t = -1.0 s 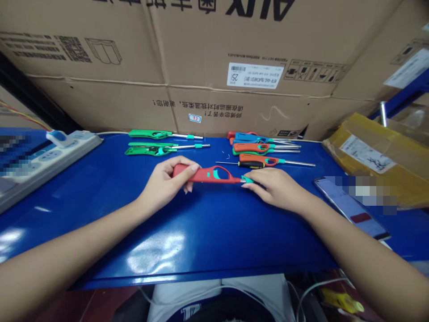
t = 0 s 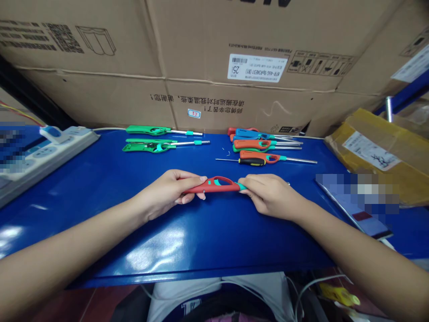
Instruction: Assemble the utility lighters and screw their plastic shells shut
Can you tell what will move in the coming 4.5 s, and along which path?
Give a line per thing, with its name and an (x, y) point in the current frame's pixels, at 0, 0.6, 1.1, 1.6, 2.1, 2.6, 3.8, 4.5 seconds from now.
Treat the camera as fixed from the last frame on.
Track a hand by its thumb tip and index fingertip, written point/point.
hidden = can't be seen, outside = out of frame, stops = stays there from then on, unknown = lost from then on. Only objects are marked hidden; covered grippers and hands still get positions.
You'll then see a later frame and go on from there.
red utility lighter: (220, 185) (222, 191) (221, 182) (223, 185) (222, 193) (221, 191) (229, 188) (231, 190)
left hand: (211, 178)/(210, 191) (211, 190)/(216, 183) (207, 188)/(216, 176) (203, 193)/(219, 183) (214, 203)/(225, 189) (212, 201)/(223, 184) (212, 194)/(211, 189) (211, 197)/(215, 189)
right hand: (245, 188)/(239, 189) (243, 198)/(238, 202) (243, 188)/(236, 186) (243, 185)/(238, 182) (240, 193)/(235, 189) (239, 190)/(234, 187) (242, 190)/(243, 191) (243, 194)/(248, 193)

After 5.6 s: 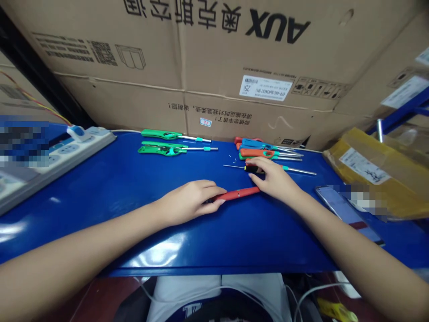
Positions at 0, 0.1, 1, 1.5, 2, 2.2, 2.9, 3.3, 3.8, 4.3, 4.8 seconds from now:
red utility lighter: (241, 193) (242, 196) (245, 201) (244, 197) (245, 197) (247, 197) (252, 200) stops
black and yellow screwdriver: (249, 168) (250, 168) (252, 171) (256, 166) (264, 163) (273, 161) (261, 175) (259, 176) (262, 179) (258, 180) (262, 180)
tiny silver screw: hidden hidden hidden hidden hidden (235, 171) (224, 192) (223, 193) (223, 192) (222, 194) (230, 201)
left hand: (223, 203)/(229, 197) (221, 197)/(228, 193) (218, 207)/(223, 199) (221, 207)/(225, 197) (223, 209)/(225, 196) (224, 210)/(226, 198) (228, 196)/(230, 197) (228, 197)/(229, 198) (227, 196)/(228, 197) (222, 196)/(224, 199) (232, 217)/(235, 195)
right hand: (251, 174)/(245, 166) (252, 174)/(248, 167) (255, 173)/(253, 172) (256, 168)/(251, 164) (261, 162)/(262, 162) (275, 148)/(278, 149) (268, 154)/(274, 164) (264, 157)/(272, 165) (267, 159)/(275, 169) (262, 163)/(269, 171) (262, 172)/(275, 159)

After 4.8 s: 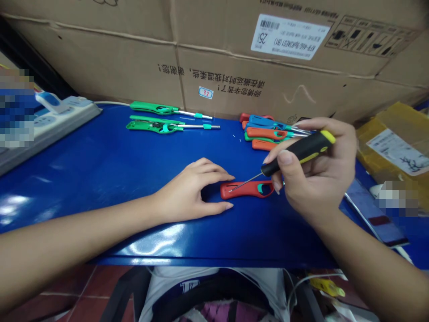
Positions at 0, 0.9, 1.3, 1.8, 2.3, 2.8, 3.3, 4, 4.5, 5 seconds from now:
red utility lighter: (256, 189) (253, 190) (252, 190) (252, 190) (250, 192) (250, 192) (252, 192) (252, 192) stops
black and yellow screwdriver: (276, 165) (264, 171) (263, 173) (263, 173) (253, 168) (252, 166) (253, 166) (248, 174) (247, 169) (245, 172)
left hand: (231, 206)/(237, 181) (229, 204)/(236, 188) (230, 204)/(237, 187) (230, 205)/(239, 188) (231, 205)/(237, 187) (232, 206)/(237, 188) (233, 205)/(237, 188) (233, 207)/(237, 190) stops
right hand: (276, 153)/(300, 133) (261, 170)/(282, 144) (260, 172)/(282, 144) (258, 175)/(280, 145) (241, 174)/(252, 143) (237, 162)/(251, 140) (260, 148)/(258, 134) (252, 168)/(245, 136) (239, 172)/(249, 138) (241, 174)/(243, 131)

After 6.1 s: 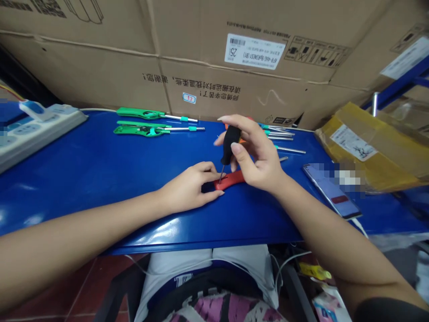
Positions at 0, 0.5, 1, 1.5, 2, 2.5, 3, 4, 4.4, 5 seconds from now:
red utility lighter: (239, 177) (235, 180) (236, 180) (239, 179) (240, 178) (239, 178) (237, 178) (229, 183) (238, 179) (238, 178)
black and yellow screwdriver: (227, 154) (231, 162) (234, 162) (232, 163) (232, 161) (230, 160) (227, 161) (233, 167) (230, 166) (229, 162)
right hand: (232, 149)/(222, 121) (225, 163)/(221, 143) (227, 160)/(223, 143) (238, 157)/(225, 135) (245, 152)/(224, 126) (242, 151)/(225, 128) (232, 156)/(221, 132) (227, 171)/(220, 153) (236, 161)/(224, 143) (239, 154)/(222, 135)

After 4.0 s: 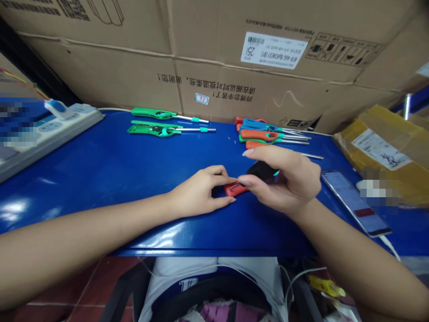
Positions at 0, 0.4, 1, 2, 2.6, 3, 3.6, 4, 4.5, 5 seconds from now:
red utility lighter: (241, 188) (251, 184) (251, 183) (250, 184) (251, 183) (250, 184) (242, 188) (248, 183) (245, 186) (249, 184)
black and yellow screwdriver: (253, 174) (250, 172) (248, 167) (252, 171) (248, 168) (244, 169) (251, 167) (249, 168) (252, 168) (247, 166)
right hand: (245, 177)/(239, 157) (255, 166)/(244, 146) (259, 159)/(242, 138) (249, 157)/(246, 150) (264, 160)/(240, 134) (250, 165)/(234, 144) (238, 166)/(243, 157) (234, 171)/(235, 155) (244, 165)/(236, 153) (251, 162)/(233, 137)

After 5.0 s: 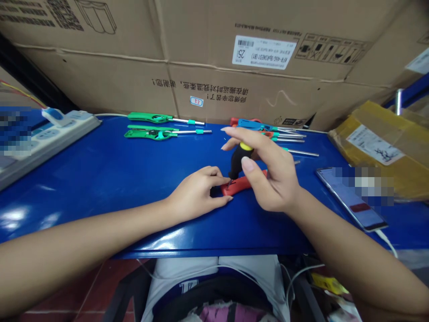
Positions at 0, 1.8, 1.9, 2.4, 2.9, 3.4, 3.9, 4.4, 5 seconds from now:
red utility lighter: (245, 183) (251, 168) (253, 149) (268, 122) (264, 120) stops
black and yellow screwdriver: (237, 166) (270, 131) (274, 130) (267, 143) (255, 150) (243, 158) (249, 154) (244, 148) (253, 152)
green utility lighter with loose shell: (163, 132) (163, 132) (163, 132) (163, 132) (163, 132) (161, 132) (152, 144) (152, 179) (222, 181)
left hand: (231, 196)/(233, 186) (227, 170)/(227, 160) (231, 153)/(231, 142) (253, 126)/(251, 117) (237, 125)/(236, 117) (161, 138)/(160, 127) (157, 152)/(153, 142) (133, 188)/(155, 178) (207, 191)/(218, 165)
right hand: (242, 162)/(222, 138) (272, 124)/(278, 133) (277, 125)/(281, 131) (268, 132)/(262, 132) unknown

